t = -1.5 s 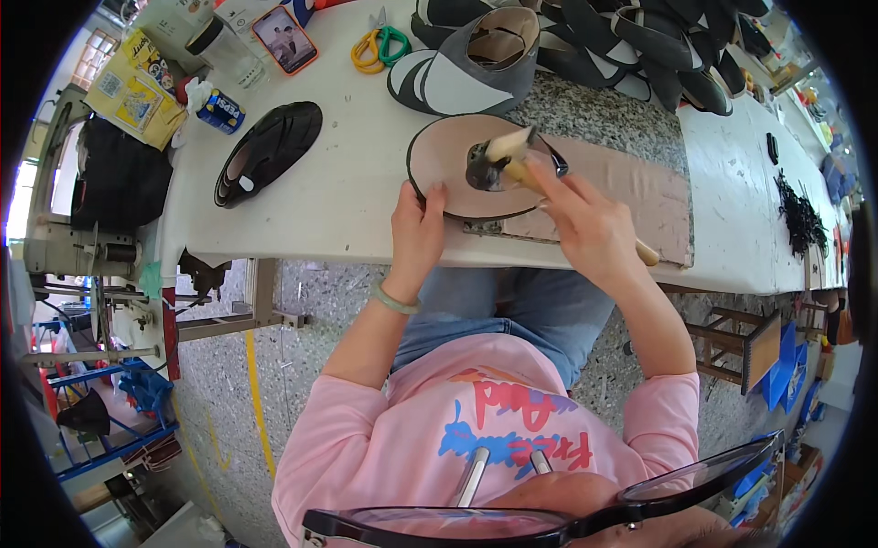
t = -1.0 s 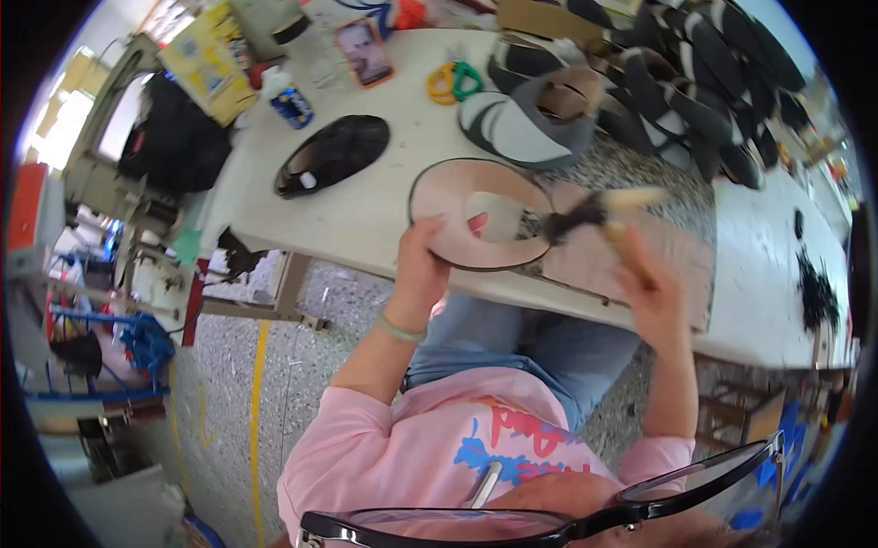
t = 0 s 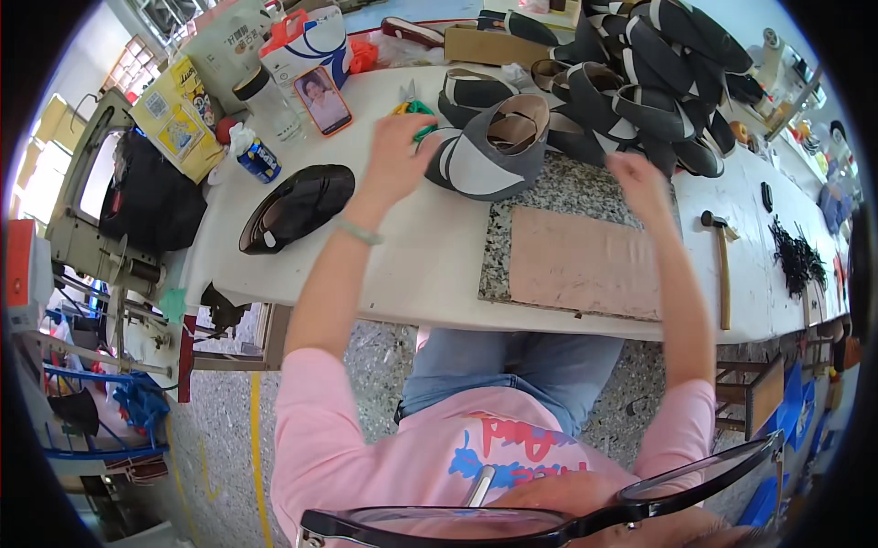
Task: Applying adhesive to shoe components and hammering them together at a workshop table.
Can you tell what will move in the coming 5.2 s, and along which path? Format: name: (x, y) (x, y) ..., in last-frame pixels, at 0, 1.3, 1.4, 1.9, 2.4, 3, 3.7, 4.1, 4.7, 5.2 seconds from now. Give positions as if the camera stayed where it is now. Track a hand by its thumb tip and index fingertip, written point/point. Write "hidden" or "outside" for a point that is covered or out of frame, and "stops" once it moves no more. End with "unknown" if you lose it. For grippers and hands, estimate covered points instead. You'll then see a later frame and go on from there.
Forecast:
glossy black shoe upper with beige lining: (491, 151) (541, 211) (540, 230) (651, 275) (631, 277) (618, 234) (629, 235) (598, 249) (625, 297) (667, 202)
left hand: (436, 139)/(430, 124) (527, 142)/(524, 123) (528, 133)/(523, 117) (595, 242)/(582, 217) (592, 256)/(593, 251) (613, 232)/(616, 212) (594, 245)/(609, 246) (548, 216)/(577, 211) (527, 248)/(530, 236) (604, 253)/(609, 245)
right hand: (610, 160)/(613, 160) (579, 270)/(574, 239) (562, 320)/(555, 288) (598, 264)/(609, 244) (598, 259)/(592, 243) (650, 266)/(637, 234) (697, 260)/(674, 240) (609, 267)/(618, 241) (631, 319)/(641, 293) (642, 275)/(640, 264)

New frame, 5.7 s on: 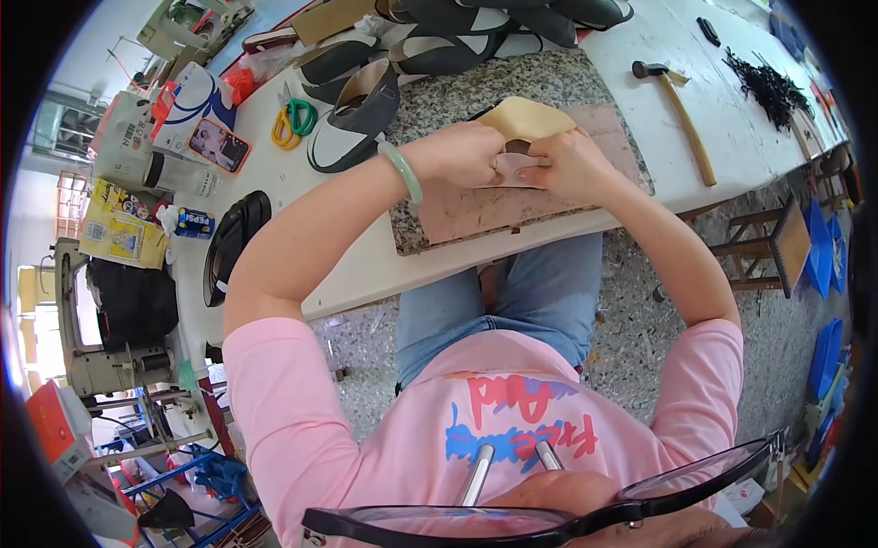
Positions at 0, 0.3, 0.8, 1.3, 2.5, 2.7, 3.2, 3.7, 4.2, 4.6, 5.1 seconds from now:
glossy black shoe upper with beige lining: (525, 132) (524, 128) (519, 123) (559, 173) (529, 105) (521, 103) (517, 106) (500, 99) (480, 118) (471, 125) (439, 168)
left hand: (493, 184)/(488, 166) (498, 179)/(486, 165) (498, 186)/(487, 168) (556, 135)/(580, 148) (515, 144)/(507, 139) (511, 151)/(495, 141) (508, 149)/(497, 137) (497, 148)/(494, 137) (465, 147)/(452, 140) (456, 152)/(447, 141) (472, 134)/(478, 119)
right hand: (524, 178)/(536, 168) (523, 180)/(534, 167) (543, 191)/(532, 183) (610, 198)/(610, 170) (566, 176)/(555, 169) (557, 172)/(547, 166) (555, 169)/(529, 153) (539, 170)/(519, 162) (515, 167)/(510, 167) (505, 181)/(505, 175) (490, 157)/(488, 153)

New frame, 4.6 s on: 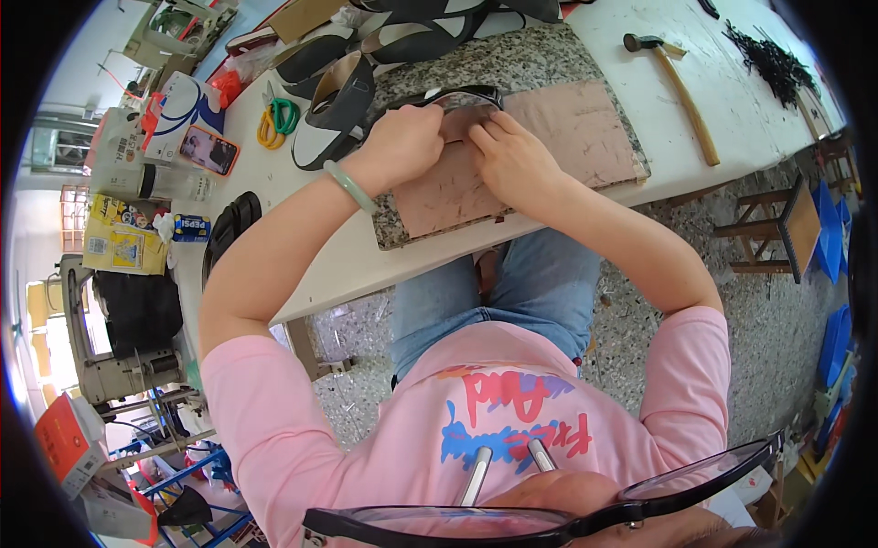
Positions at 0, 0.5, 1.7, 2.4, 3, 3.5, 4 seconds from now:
glossy black shoe upper with beige lining: (450, 110) (417, 157) (517, 140) (505, 154) stops
left hand: (436, 139)/(427, 128) (447, 119)/(456, 103) (492, 149)/(486, 145) (473, 139)/(471, 127) (510, 136)/(491, 134) (513, 134)/(483, 125) (492, 133)/(468, 123)
right hand: (488, 166)/(489, 159) (468, 142)/(466, 139) (548, 140)/(543, 137) (537, 133)/(551, 126) (530, 137)/(553, 133) (552, 149)/(543, 123) (534, 154)/(516, 138)

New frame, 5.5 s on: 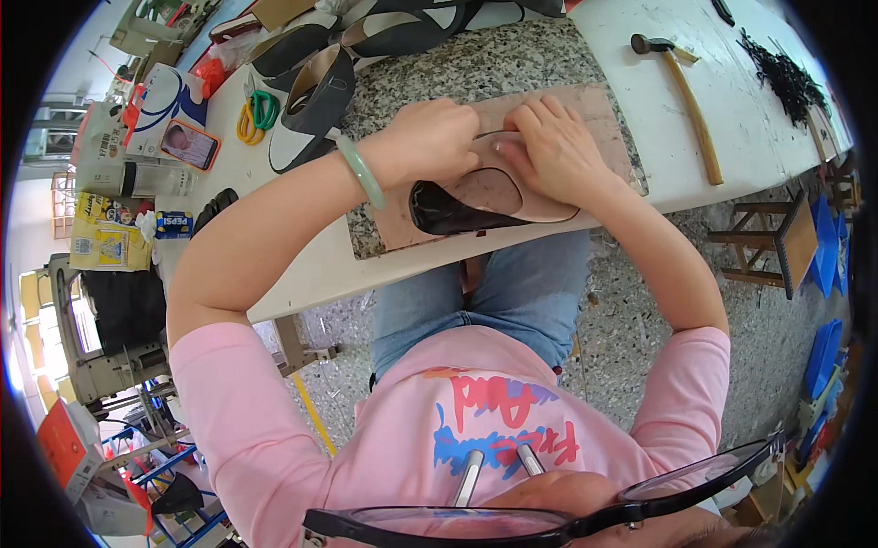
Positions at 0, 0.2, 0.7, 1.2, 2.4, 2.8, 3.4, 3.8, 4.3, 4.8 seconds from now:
glossy black shoe upper with beige lining: (494, 185) (488, 181) (484, 202) (464, 204) (509, 149) (520, 143) (521, 149) (526, 154) (522, 136) (536, 128)
left hand: (465, 160)/(454, 147) (470, 154)/(463, 130) (441, 157)/(455, 141) (432, 140)/(435, 128) (441, 148)/(466, 107) (451, 148)/(459, 103) (444, 143)/(460, 106) (450, 117)/(469, 88) (444, 106)/(457, 86) (460, 105)/(472, 80)
right hand: (510, 146)/(518, 125) (525, 139)/(517, 116) (490, 196)/(475, 168) (462, 204)/(446, 184) (493, 106)/(486, 116) (485, 102)/(488, 117) (507, 152)/(488, 109) (523, 184)/(494, 156) (486, 156)/(471, 129) (476, 108)/(466, 93)

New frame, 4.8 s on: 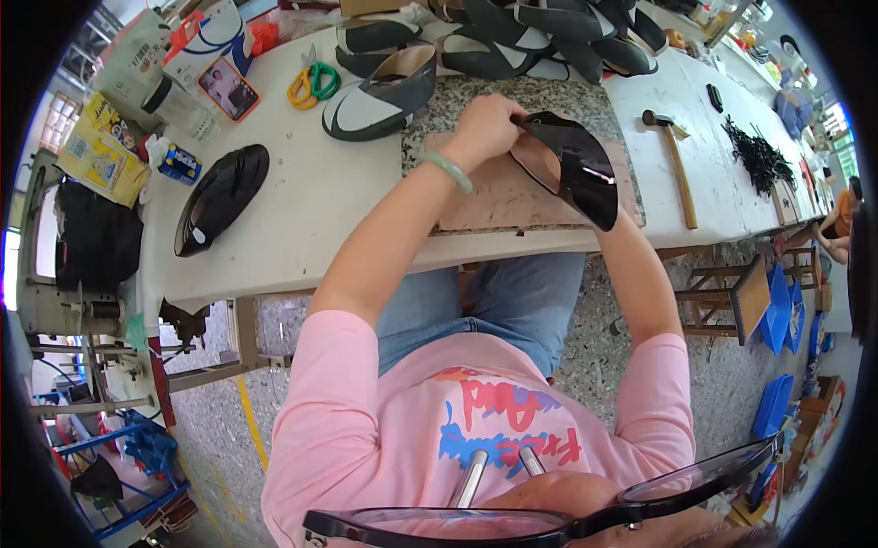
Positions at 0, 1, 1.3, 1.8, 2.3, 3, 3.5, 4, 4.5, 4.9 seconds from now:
glossy black shoe upper with beige lining: (569, 163) (556, 117) (559, 123) (536, 134) (539, 123) (545, 125) (532, 143) (530, 143) (532, 162) (517, 173)
left hand: (513, 131)/(525, 115) (525, 136)/(534, 122) (533, 146)/(533, 159) (486, 141)/(516, 141) (492, 151)/(506, 155) (490, 140)/(518, 140) (507, 132)/(528, 135) (517, 140)/(532, 147) (518, 187)/(523, 173) (487, 186)/(510, 163)
right hand: (529, 136)/(522, 123) (574, 128)/(557, 129) (551, 161)/(541, 141) (522, 169)/(529, 158) (521, 179)/(529, 167) (531, 174)/(538, 170) (524, 208)/(542, 194) (537, 196)/(550, 198) (555, 172)/(543, 171) (542, 182)/(535, 190)

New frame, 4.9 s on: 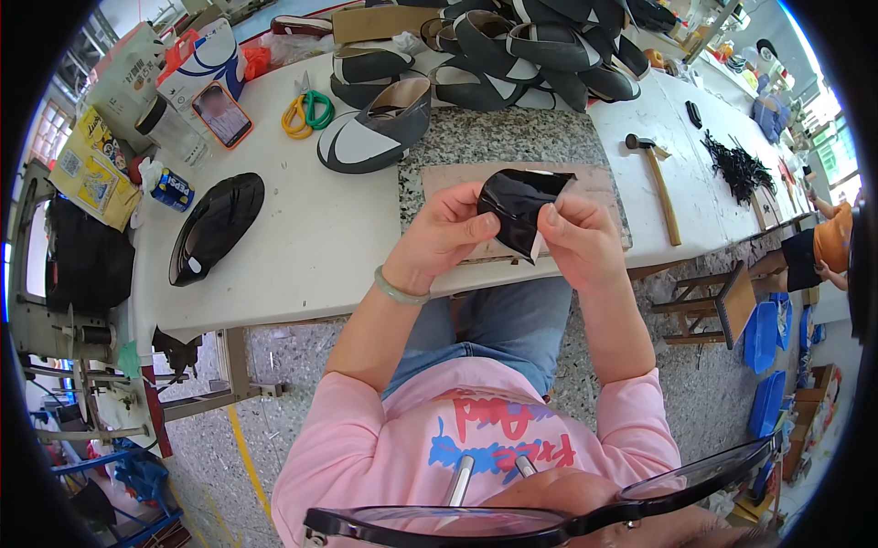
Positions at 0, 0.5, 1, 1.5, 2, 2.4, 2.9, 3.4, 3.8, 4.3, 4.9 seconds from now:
glossy black shoe upper with beige lining: (520, 208) (521, 206) (588, 161) (532, 192) (539, 183) (540, 186) (540, 189) (527, 194) (524, 192) (529, 185) (526, 173)
left hand: (492, 220)/(512, 198) (480, 205)/(518, 186) (494, 157)/(493, 129) (464, 187)/(476, 159) (493, 197)/(490, 149) (497, 195)/(499, 149) (498, 194)/(497, 153) (463, 179)/(477, 153) (465, 181)/(476, 154) (478, 173)/(480, 154) (496, 185)/(511, 191)
right hand: (544, 216)/(536, 223) (536, 209)/(523, 221) (513, 166)/(526, 169) (508, 221)/(506, 196) (513, 203)/(507, 172) (517, 181)/(520, 167) (516, 189)/(518, 169) (494, 244)/(495, 194) (501, 241)/(497, 199) (492, 220)/(489, 194) (531, 208)/(533, 196)

